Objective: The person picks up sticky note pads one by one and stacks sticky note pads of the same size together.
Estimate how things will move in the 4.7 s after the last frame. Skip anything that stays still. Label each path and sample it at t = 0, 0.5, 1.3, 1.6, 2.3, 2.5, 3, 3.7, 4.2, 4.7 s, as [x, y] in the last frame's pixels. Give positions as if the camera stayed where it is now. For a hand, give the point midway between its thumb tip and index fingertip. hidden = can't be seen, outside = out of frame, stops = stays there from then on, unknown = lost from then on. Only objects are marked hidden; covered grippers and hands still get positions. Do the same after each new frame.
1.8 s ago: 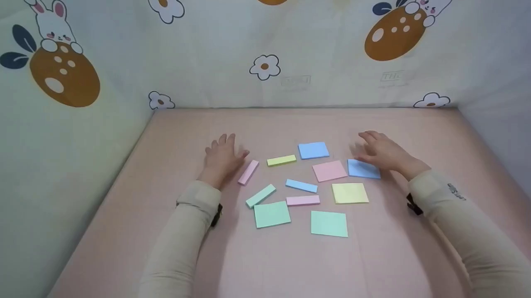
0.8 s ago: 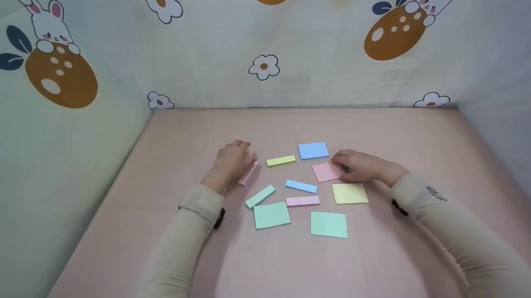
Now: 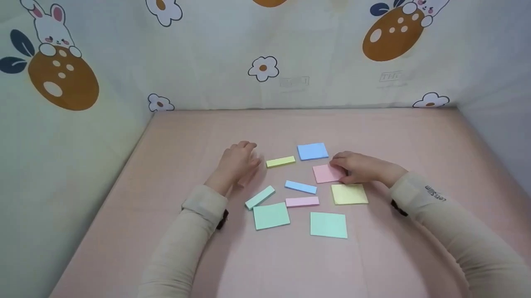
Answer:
large pink sticky note pad: [329, 172] [331, 175] [330, 214] [329, 219] stops
left hand: [255, 154] [261, 156] [303, 201] [308, 214] [314, 224] [313, 224] [311, 223] [310, 225] stops
right hand: [332, 174] [333, 177] [331, 217] [332, 222] stops

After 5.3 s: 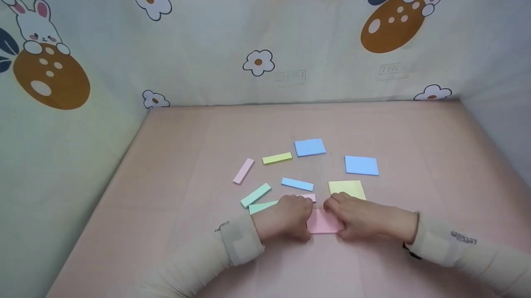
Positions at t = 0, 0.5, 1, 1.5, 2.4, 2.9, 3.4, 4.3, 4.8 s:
large yellow sticky note pad: [348, 190] [348, 190] [348, 190] [348, 190] [346, 191] [347, 191] [336, 203] [326, 221] [325, 221]
right hand: [329, 222] [330, 221] [330, 222] [340, 196] [350, 193] [350, 194] [342, 207] [331, 222] [329, 222]

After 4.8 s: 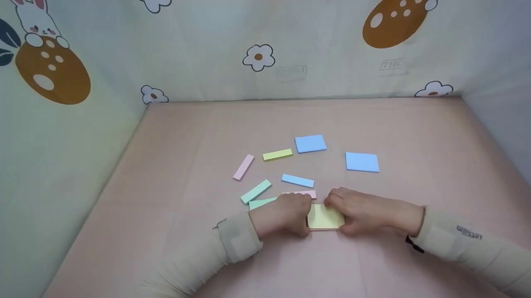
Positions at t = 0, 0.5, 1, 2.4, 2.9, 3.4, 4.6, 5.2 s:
right hand: [330, 218] [331, 219] [329, 219] [331, 221] [331, 221] [333, 222] [335, 217] [341, 203]

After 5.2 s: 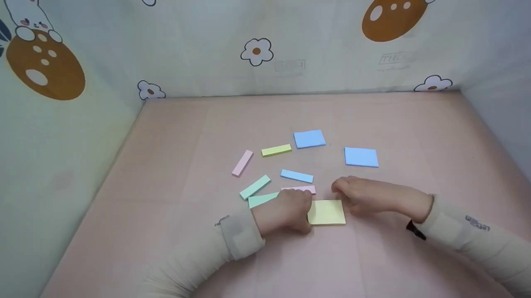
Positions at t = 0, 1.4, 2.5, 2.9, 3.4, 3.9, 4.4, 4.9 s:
large blue sticky note pad: [361, 156] [361, 158] [328, 210] stops
right hand: [341, 198] [369, 162] [337, 211] [334, 212] [333, 214] [330, 214] stops

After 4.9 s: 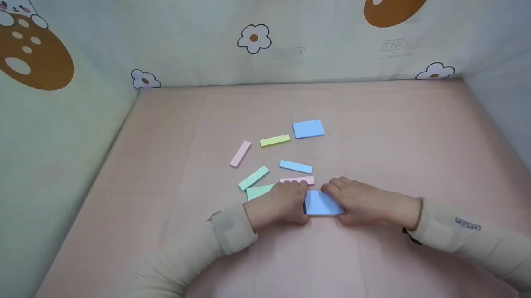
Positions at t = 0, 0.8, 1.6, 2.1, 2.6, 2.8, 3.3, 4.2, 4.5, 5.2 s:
large blue sticky note pad: [324, 202] [323, 203] [322, 199] [317, 181] stops
narrow pink sticky note pad: [297, 180] [297, 180] [297, 180] [297, 168] stops
left hand: [304, 208] [299, 218] [301, 213] [297, 195] [297, 193] [297, 194] [296, 194] [293, 195] [291, 196] [297, 195]
right hand: [325, 206] [326, 205] [325, 201] [321, 184] stops

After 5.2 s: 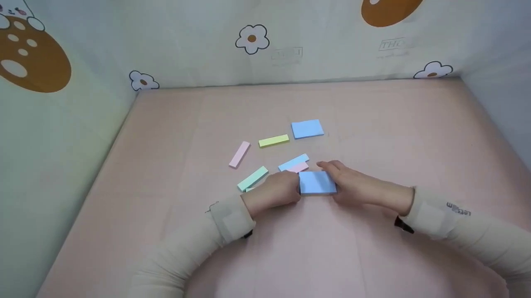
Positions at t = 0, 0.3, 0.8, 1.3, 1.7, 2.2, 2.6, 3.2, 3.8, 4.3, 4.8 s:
large blue sticky note pad: [307, 128] [307, 128] [307, 128] [307, 128] [307, 128] [307, 128] [307, 128] [307, 128] [307, 128] [313, 131] [323, 171]
right hand: [324, 182] [324, 183] [323, 182] [322, 183] [322, 183] [321, 183] [320, 183] [325, 137] [308, 128] [314, 133] [326, 176]

